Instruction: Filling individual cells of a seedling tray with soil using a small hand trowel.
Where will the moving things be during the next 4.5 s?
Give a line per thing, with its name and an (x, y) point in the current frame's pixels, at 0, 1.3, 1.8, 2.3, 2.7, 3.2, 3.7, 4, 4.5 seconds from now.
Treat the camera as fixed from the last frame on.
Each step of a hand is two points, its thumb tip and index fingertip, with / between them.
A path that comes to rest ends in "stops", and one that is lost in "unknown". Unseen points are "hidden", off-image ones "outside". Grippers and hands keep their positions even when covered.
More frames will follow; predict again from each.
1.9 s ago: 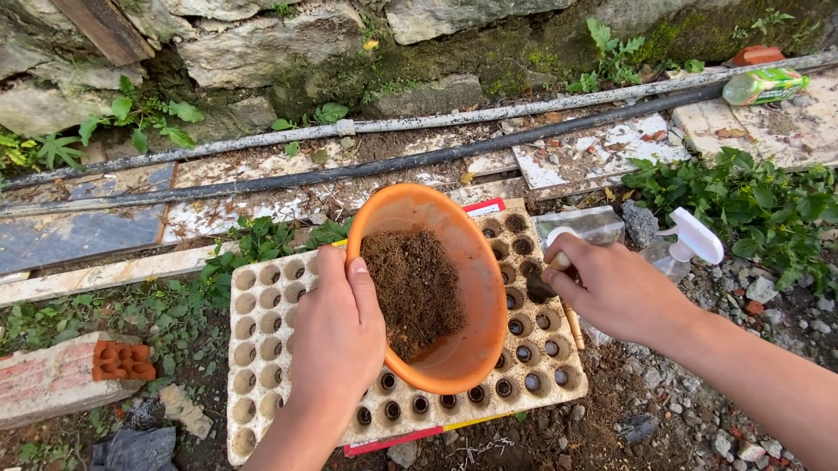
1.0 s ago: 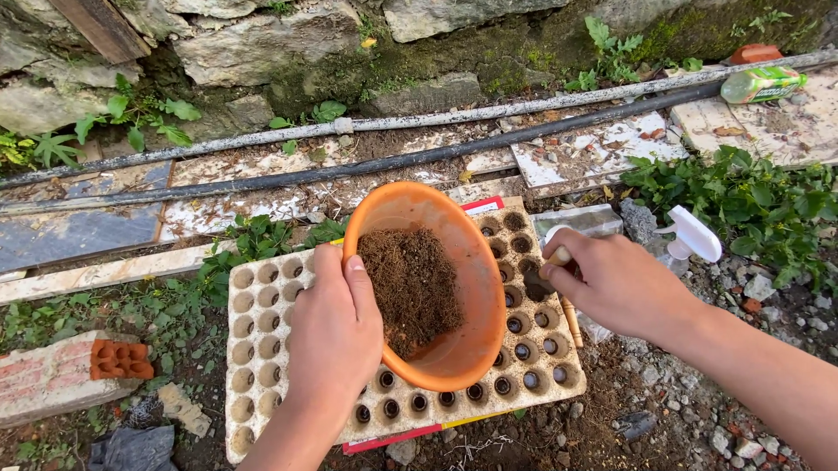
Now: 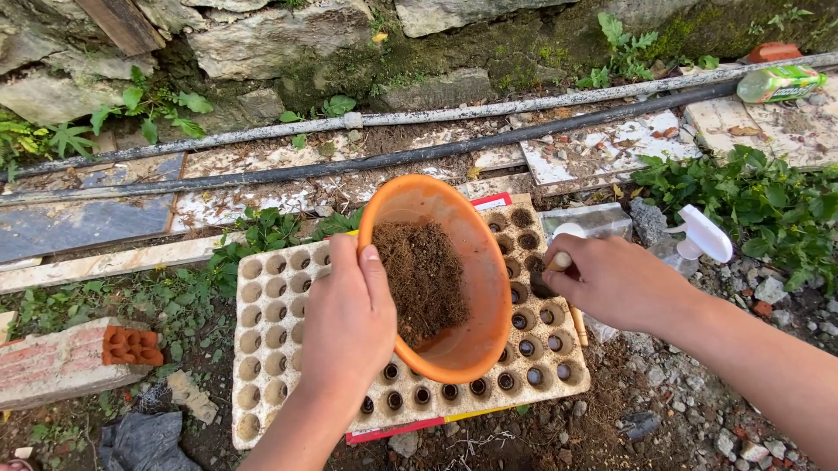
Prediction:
small trowel with wooden handle: (551, 272) (550, 265) (549, 265) (549, 266) (548, 266) (502, 248) (438, 315) (444, 321) (461, 251)
right hand: (545, 279)/(550, 281) (546, 264)/(549, 263) (542, 264)/(547, 266) (540, 265)/(547, 268) (540, 262)/(550, 267) (517, 242)/(497, 252) (452, 332)/(431, 312) (451, 326)/(442, 315) (483, 260)/(466, 245)

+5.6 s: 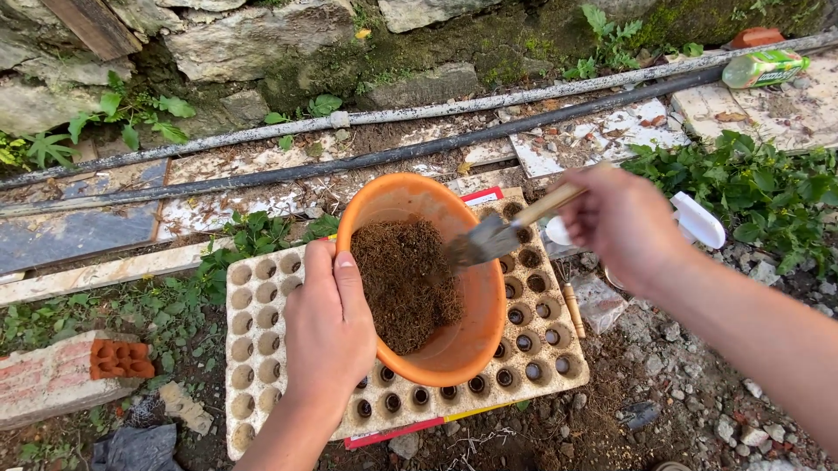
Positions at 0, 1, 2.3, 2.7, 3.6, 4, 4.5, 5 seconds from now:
small trowel with wooden handle: (521, 221) (549, 250) (544, 251) (543, 259) (545, 252) (541, 257) (544, 245) (537, 250)
left hand: (344, 257)/(352, 266) (344, 250)/(356, 264) (348, 247)/(359, 260) (342, 248)/(356, 258) (341, 249)/(356, 259) (340, 244)/(355, 256) (345, 241)/(358, 255) (350, 239)/(360, 253)
right hand: (570, 176)/(554, 196) (550, 243)/(550, 257) (552, 254)/(544, 260) (544, 260)/(545, 261) (544, 248)/(550, 263) (538, 250)/(554, 283) (544, 228)/(566, 271) (532, 242)/(555, 278)

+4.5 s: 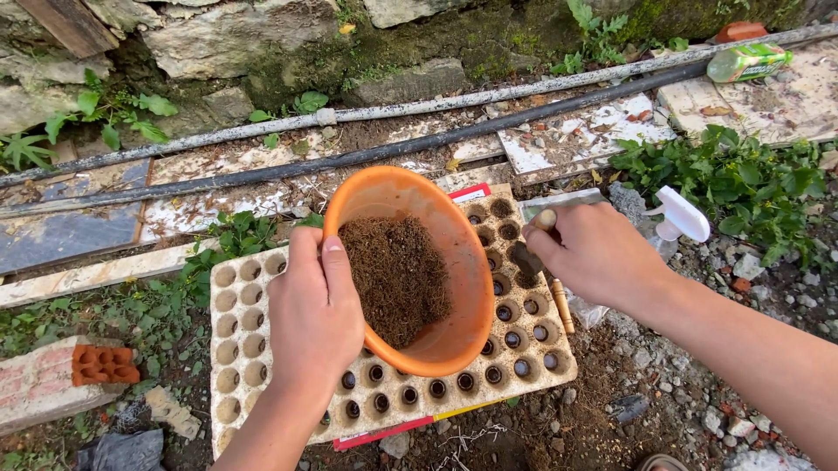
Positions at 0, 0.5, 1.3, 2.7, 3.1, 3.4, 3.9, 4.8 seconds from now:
right hand: (534, 224)/(556, 267) (522, 238)/(546, 274) (528, 249)/(546, 278) (531, 250)/(524, 254) (534, 251)/(532, 258) (529, 253)/(532, 261) (530, 259)/(530, 267) (530, 258)/(535, 270)

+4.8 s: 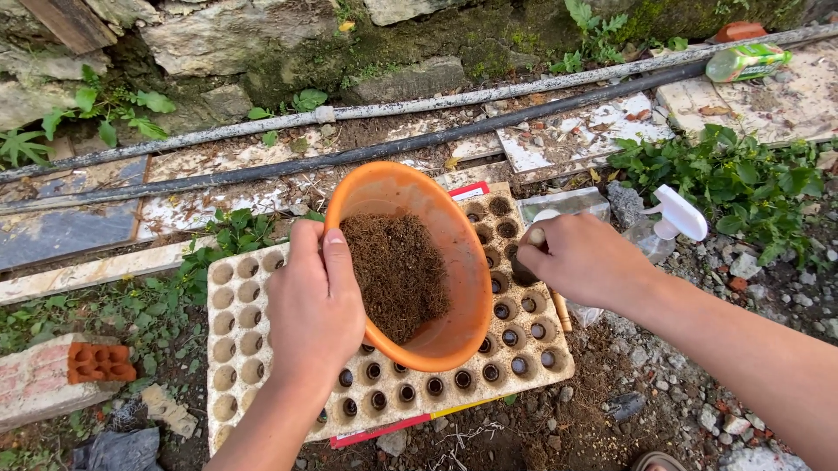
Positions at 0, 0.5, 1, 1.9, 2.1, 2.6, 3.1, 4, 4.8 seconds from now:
small trowel with wooden handle: (529, 253) (529, 253) (532, 246) (421, 316) (433, 306) (429, 274) (431, 269) (433, 283) (433, 286)
right hand: (529, 256)/(534, 268) (527, 259)/(530, 279) (527, 246)/(536, 266) (425, 318)/(408, 314) (441, 301)/(418, 300) (473, 249)/(435, 256) (481, 240)/(440, 249) (474, 251)/(442, 265) (472, 250)/(439, 264)

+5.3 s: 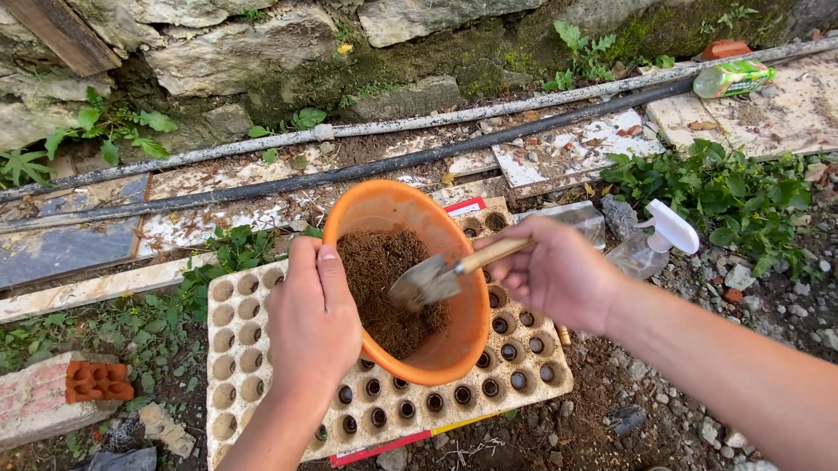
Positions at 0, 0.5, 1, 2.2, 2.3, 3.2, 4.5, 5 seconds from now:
small trowel with wooden handle: (463, 267) (569, 263) (544, 265) (532, 272) (532, 264) (532, 264) (437, 336) (437, 291)
left hand: (321, 249)/(339, 263) (331, 246)/(345, 265) (332, 248)/(345, 268) (315, 257)/(331, 270) (317, 256)/(335, 269) (322, 255)/(334, 268) (328, 258)/(337, 281) (331, 258)/(344, 276)
right hand: (509, 235)/(473, 249) (585, 233)/(568, 254) (546, 259)/(559, 289) (531, 273)/(529, 282) (532, 268)/(532, 274) (527, 265)/(530, 271) (438, 344)/(426, 335) (481, 257)/(460, 273)

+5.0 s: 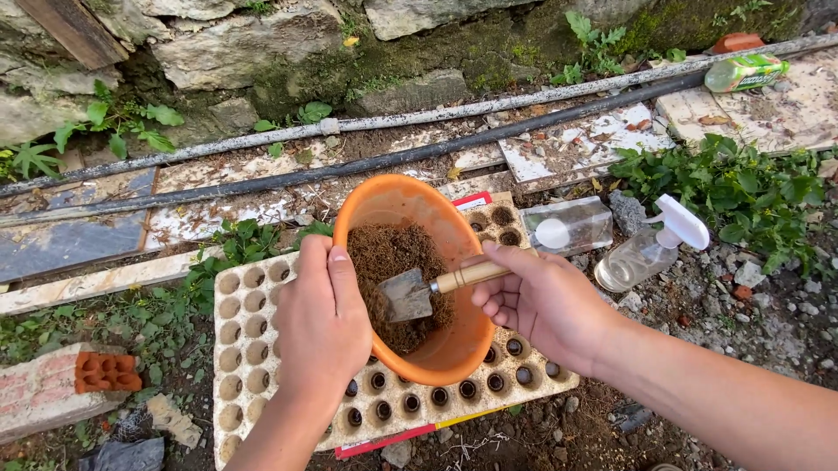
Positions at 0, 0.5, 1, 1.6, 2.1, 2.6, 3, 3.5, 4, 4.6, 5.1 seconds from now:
small trowel with wooden handle: (443, 284) (436, 290) (439, 301) (430, 296) (429, 290) (436, 270) (433, 279) (448, 268) (568, 255) (545, 262) (532, 245)
left hand: (338, 251)/(350, 269) (333, 250)/(348, 271) (333, 250)/(346, 272) (334, 252)/(349, 269) (336, 251)/(351, 269) (337, 248)/(352, 266) (334, 249)/(348, 265) (327, 251)/(341, 267) (326, 246)/(342, 261) (327, 247)/(345, 264) (318, 252)/(341, 262)
right hand: (488, 250)/(466, 267) (481, 266)/(456, 274) (465, 289)/(445, 296) (472, 266)/(445, 281) (472, 268)/(447, 274) (479, 248)/(452, 259) (478, 259)/(450, 268) (488, 238)/(468, 254) (580, 223)/(563, 252) (533, 260)/(532, 266) (527, 238)/(520, 239)

